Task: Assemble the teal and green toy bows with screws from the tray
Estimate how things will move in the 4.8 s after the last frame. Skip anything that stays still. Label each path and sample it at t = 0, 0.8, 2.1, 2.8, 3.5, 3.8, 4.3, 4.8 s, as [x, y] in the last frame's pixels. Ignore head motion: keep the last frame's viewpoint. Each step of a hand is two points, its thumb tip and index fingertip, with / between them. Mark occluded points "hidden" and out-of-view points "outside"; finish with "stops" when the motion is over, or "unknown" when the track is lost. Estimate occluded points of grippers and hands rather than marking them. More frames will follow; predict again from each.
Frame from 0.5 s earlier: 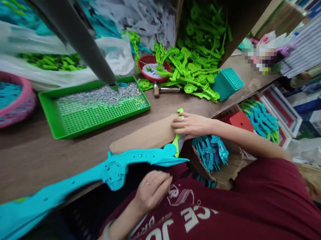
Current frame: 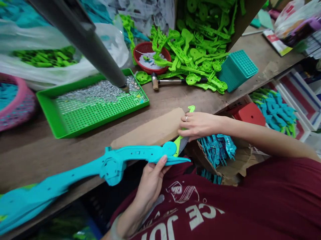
assembled teal and green toy bow: [113, 165] [90, 176] [86, 175] [90, 175] [101, 163] [103, 162] [110, 161] [108, 162]
small mallet with black handle: [168, 82] [168, 82] [168, 82] [168, 82] [178, 68] [194, 108] [193, 125] [127, 137]
left hand: [167, 155]/[167, 155] [157, 173]/[160, 159] [150, 167]/[152, 160] [154, 160]/[156, 156] [175, 166]/[176, 168] [155, 157]/[164, 144] [159, 158]/[167, 152] [113, 185]/[99, 173]

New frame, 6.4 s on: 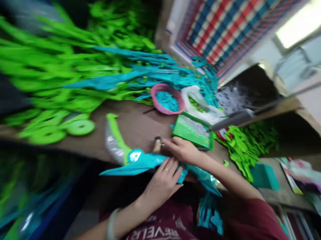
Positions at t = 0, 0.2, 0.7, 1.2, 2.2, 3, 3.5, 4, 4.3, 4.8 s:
assembled teal and green toy bow: [178, 168] [180, 164] [173, 162] [170, 163] [186, 164] [182, 164] [183, 163] [178, 163] [178, 163] [172, 163]
small mallet with black handle: [165, 145] [181, 148] stops
small white plastic piece: hidden hidden hidden hidden hidden hidden hidden hidden [206, 188] [190, 211]
left hand: [183, 181]/[182, 168] [196, 175]/[196, 164] [199, 169]/[191, 158] [195, 169]/[193, 160] [191, 170]/[192, 164] [190, 172]/[192, 164] [189, 171]/[192, 162] stops
right hand: [166, 151]/[160, 144] [199, 144]/[197, 144] [220, 125]/[217, 124] unknown

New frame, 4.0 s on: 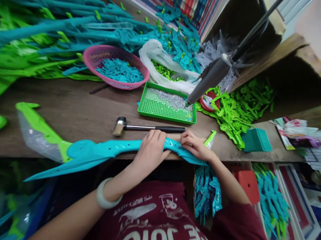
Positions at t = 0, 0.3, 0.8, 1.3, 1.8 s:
small white plastic piece: hidden [183, 165] [174, 187] [185, 164] hidden
right hand: [183, 146]/[182, 149] [185, 144]/[183, 150] [177, 191]/[172, 188] [186, 168]/[182, 169] [181, 146]/[180, 148]

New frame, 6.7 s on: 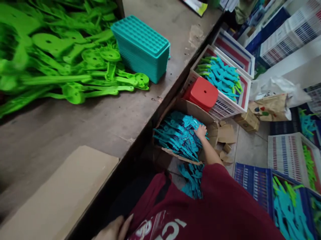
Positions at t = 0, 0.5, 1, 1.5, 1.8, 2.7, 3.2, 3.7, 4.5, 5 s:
teal bow half shell with wires: [192, 123] [199, 131] [213, 118] [189, 135] [183, 141] [175, 150] [134, 200] [137, 209] outside hidden
right hand: [194, 130]/[197, 127] [202, 136]/[205, 135] [210, 135]/[213, 132] [199, 156]/[202, 135] [203, 138]/[199, 136] [203, 140]/[200, 134] [148, 187]/[144, 179] [149, 198]/[152, 190] [166, 171]/[165, 165] unknown

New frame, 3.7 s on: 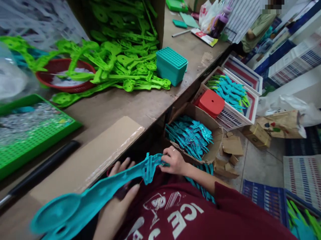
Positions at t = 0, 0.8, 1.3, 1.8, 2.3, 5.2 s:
small mallet with black handle: [30, 179] [30, 179] [30, 179] outside outside hidden
teal bow half shell with wires: [148, 168] [73, 231] outside outside outside hidden
left hand: [139, 180]/[132, 165] outside/[49, 219] unknown
right hand: [156, 169]/[159, 164] [173, 138]/[173, 136] outside unknown

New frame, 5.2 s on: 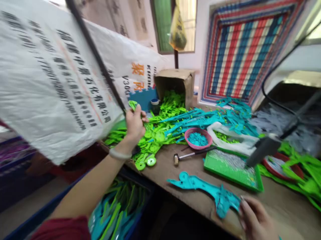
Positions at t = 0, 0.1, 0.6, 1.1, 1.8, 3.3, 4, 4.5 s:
teal bow half shell with wires: hidden [224, 193] [234, 195] stops
green bow limb piece with round end: [134, 108] [178, 152] [214, 165] [225, 185] [210, 179] [215, 186] [218, 185] [223, 192]
left hand: [138, 105]/[141, 109] [170, 118]/[167, 127] [217, 182]/[218, 176] [215, 200]/[222, 189] [210, 184]/[212, 189] [218, 189]/[221, 178] [216, 194]/[219, 184] [216, 202]/[223, 191]

